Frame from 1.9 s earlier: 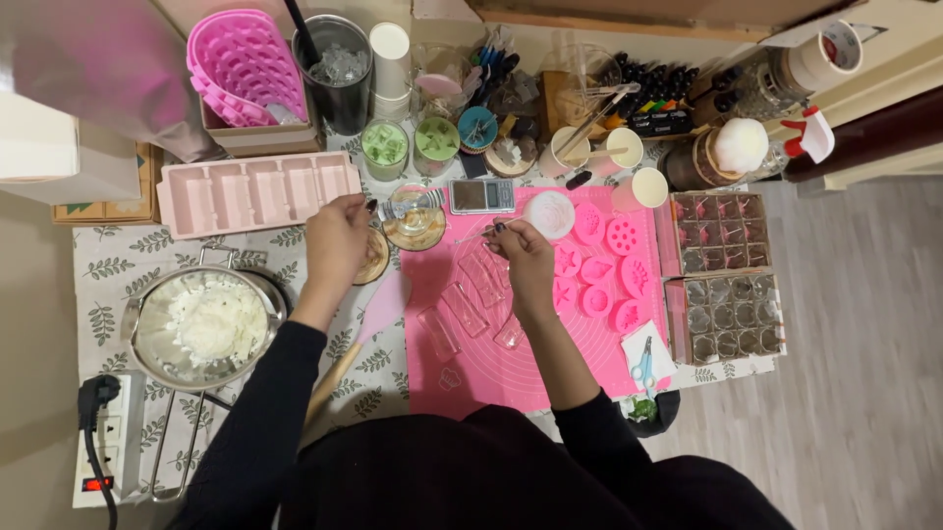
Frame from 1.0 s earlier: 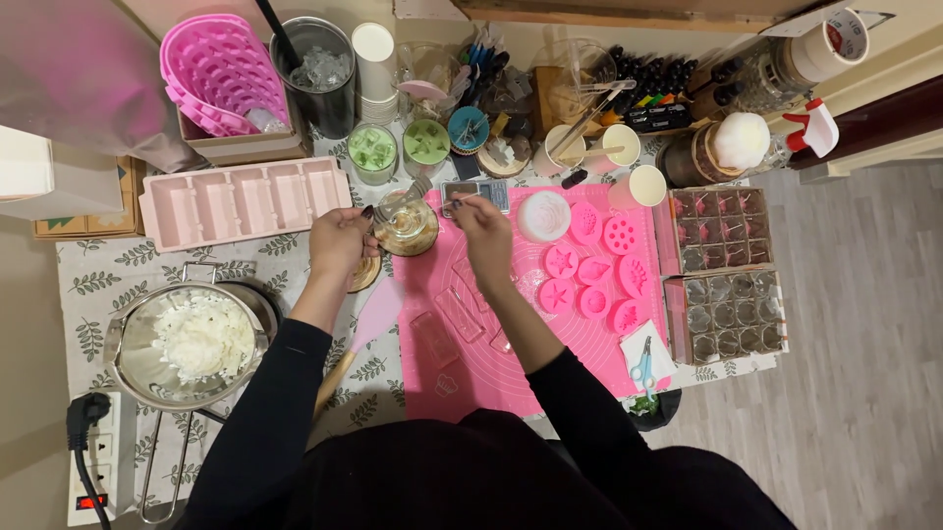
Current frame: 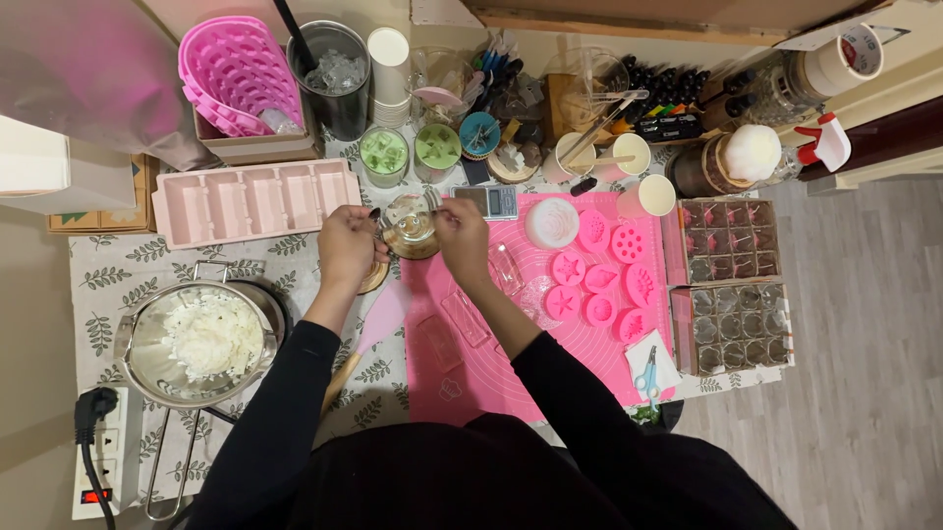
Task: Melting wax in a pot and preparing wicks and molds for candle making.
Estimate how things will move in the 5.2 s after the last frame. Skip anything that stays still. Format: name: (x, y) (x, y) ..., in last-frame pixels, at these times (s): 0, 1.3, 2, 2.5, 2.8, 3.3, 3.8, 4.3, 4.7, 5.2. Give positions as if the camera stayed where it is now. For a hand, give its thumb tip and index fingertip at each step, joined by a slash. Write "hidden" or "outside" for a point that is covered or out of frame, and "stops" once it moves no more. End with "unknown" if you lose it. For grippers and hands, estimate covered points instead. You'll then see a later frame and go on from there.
pink silicone spatula with wooden handle: (358, 350) (358, 350) (358, 350) (358, 350) (358, 350) (358, 350) (261, 474) outside (307, 493) outside
steel melting pot with wax flakes: (199, 343) (199, 343) (199, 343) (199, 343) (199, 343) (168, 336) (171, 340) (178, 340) (183, 336) (166, 340)
left hand: (371, 220)/(371, 214) (377, 218)/(374, 215) (358, 245)/(339, 220) (151, 463)/(117, 468) (181, 456)/(59, 465) (175, 445)/(148, 451) (181, 447)/(146, 456) (174, 469)/(150, 445) (188, 448)/(171, 438) (178, 454)/(162, 459)
right hand: (438, 215)/(437, 207) (427, 212)/(425, 201) (444, 217)/(455, 188) (420, 314)/(424, 292) (376, 344)/(372, 331) (374, 358)/(366, 353) (326, 406)/(304, 393) (295, 433)/(275, 424) (354, 355)/(367, 353) (91, 398)/(111, 383)

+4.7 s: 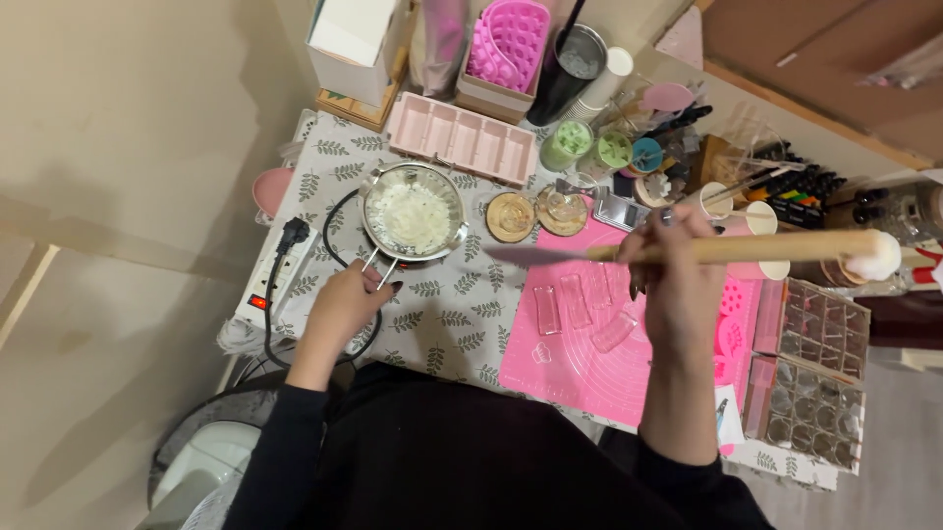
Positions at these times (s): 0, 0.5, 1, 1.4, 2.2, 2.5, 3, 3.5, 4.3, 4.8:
pink silicone spatula with wooden handle: (670, 252) (492, 191) (510, 191) (515, 252) (495, 277) (394, 276) (272, 293) (282, 289) (336, 280) (574, 260)
left hand: (391, 290)/(373, 281) (390, 288)/(371, 289) (389, 284)/(372, 290) (392, 287)/(374, 295) (375, 249)/(353, 223) (361, 241)/(389, 237) (253, 246)/(285, 252) (272, 241)/(302, 250) (300, 236)/(325, 235) (383, 291)/(359, 257)
right hand: (651, 220)/(649, 228) (459, 184)/(462, 185) (481, 183)/(480, 187) (495, 252)/(489, 252) (494, 295)/(481, 283) (451, 322)/(448, 281) (427, 282)/(424, 263) (429, 287)/(429, 265) (416, 364)/(425, 290) (538, 247)/(540, 224)

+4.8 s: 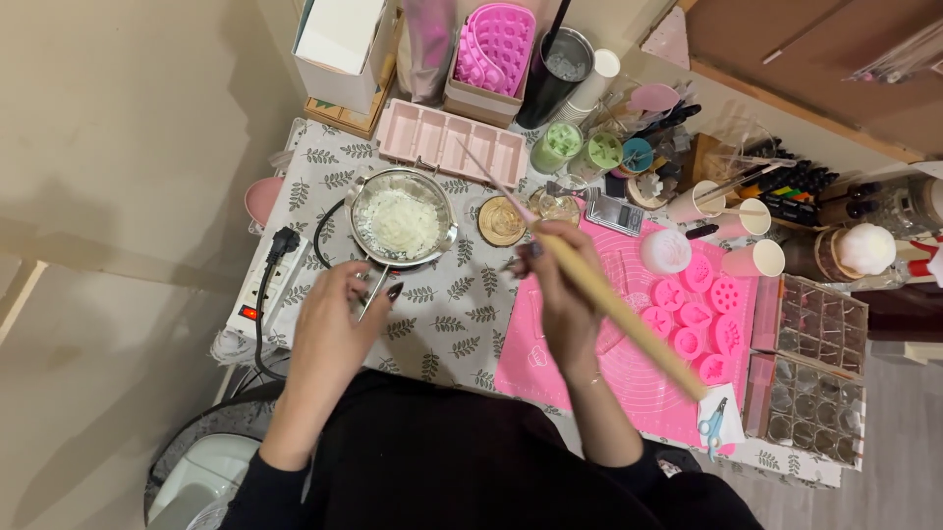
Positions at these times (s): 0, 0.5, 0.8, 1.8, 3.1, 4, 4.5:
pink silicone spatula with wooden handle: (572, 262) (643, 227) (623, 225) (566, 248) (560, 239) (458, 207) (443, 195)
left hand: (386, 298)/(361, 266) (381, 306)/(353, 284) (376, 301)/(358, 287) (384, 291)/(360, 309) stops
right hand: (536, 250)/(538, 228) (631, 228)/(638, 198) (607, 236)/(611, 214) (550, 259)/(546, 247) (542, 249)/(538, 243) (435, 206)/(435, 196) (420, 200)/(420, 189)

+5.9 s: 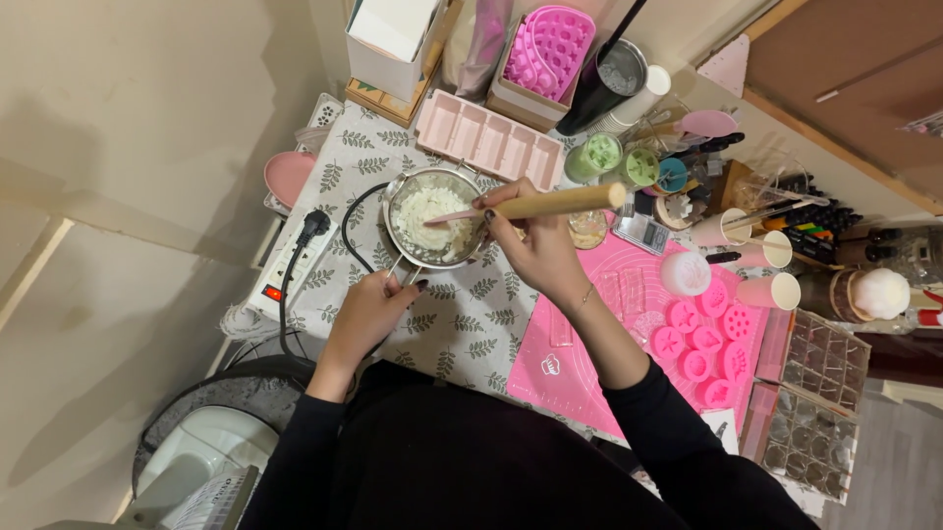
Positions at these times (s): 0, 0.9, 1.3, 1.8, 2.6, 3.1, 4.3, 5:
pink silicone spatula with wooden handle: (519, 208) (510, 215) (530, 199) (520, 203) (530, 207) (540, 191) (492, 162) (504, 190)
left hand: (418, 289)/(394, 306) (415, 291)/(392, 305) (413, 293)/(389, 306) (414, 294)/(391, 310) (405, 281)/(381, 291) (400, 279)/(378, 289) (396, 273)/(371, 283) (396, 274)/(371, 282)
right hand: (495, 216)/(492, 205) (487, 228)/(486, 219) (505, 207)/(502, 199) (495, 215)/(492, 208) (499, 208)/(496, 205) (510, 187)/(509, 186) (469, 171)/(475, 165) (477, 191)/(482, 185)

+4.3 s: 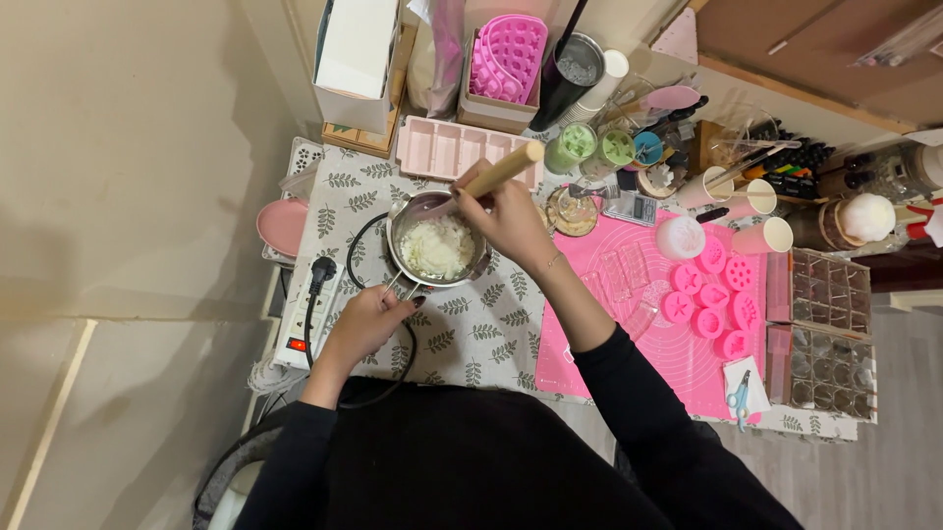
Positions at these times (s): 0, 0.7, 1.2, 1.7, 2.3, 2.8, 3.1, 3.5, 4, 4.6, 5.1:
pink silicone spatula with wooden handle: (480, 183) (497, 206) (484, 214) (512, 200) (513, 207) (502, 207) (502, 207) (507, 227) (519, 296) (523, 288) (529, 250)
right hand: (461, 196)/(464, 189) (472, 213)/(476, 206) (462, 231)/(459, 227) (487, 212)/(485, 210) (486, 218)/(486, 215) (477, 220)/(475, 218) (474, 219)/(477, 218) (480, 234)/(484, 230) (505, 301)/(501, 296) (503, 284)/(503, 278) (519, 241)/(524, 245)

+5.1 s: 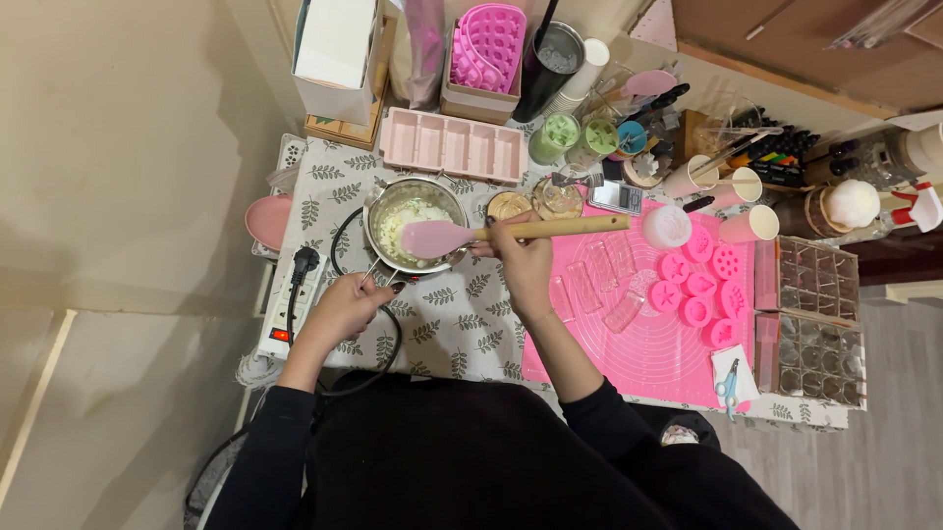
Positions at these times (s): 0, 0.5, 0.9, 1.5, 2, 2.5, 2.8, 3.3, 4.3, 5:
pink silicone spatula with wooden handle: (508, 231) (503, 251) (478, 291) (474, 296) (483, 305) (484, 298) (486, 275) (511, 223) (468, 242) (493, 228)
right hand: (498, 223)/(504, 227) (480, 244)/(488, 243) (453, 279)/(460, 280) (449, 291)/(459, 296) (463, 296)/(467, 291) (465, 291)/(469, 287) (463, 267)/(467, 263) (476, 212)/(482, 210) (446, 233)/(443, 230) (466, 220)/(462, 217)

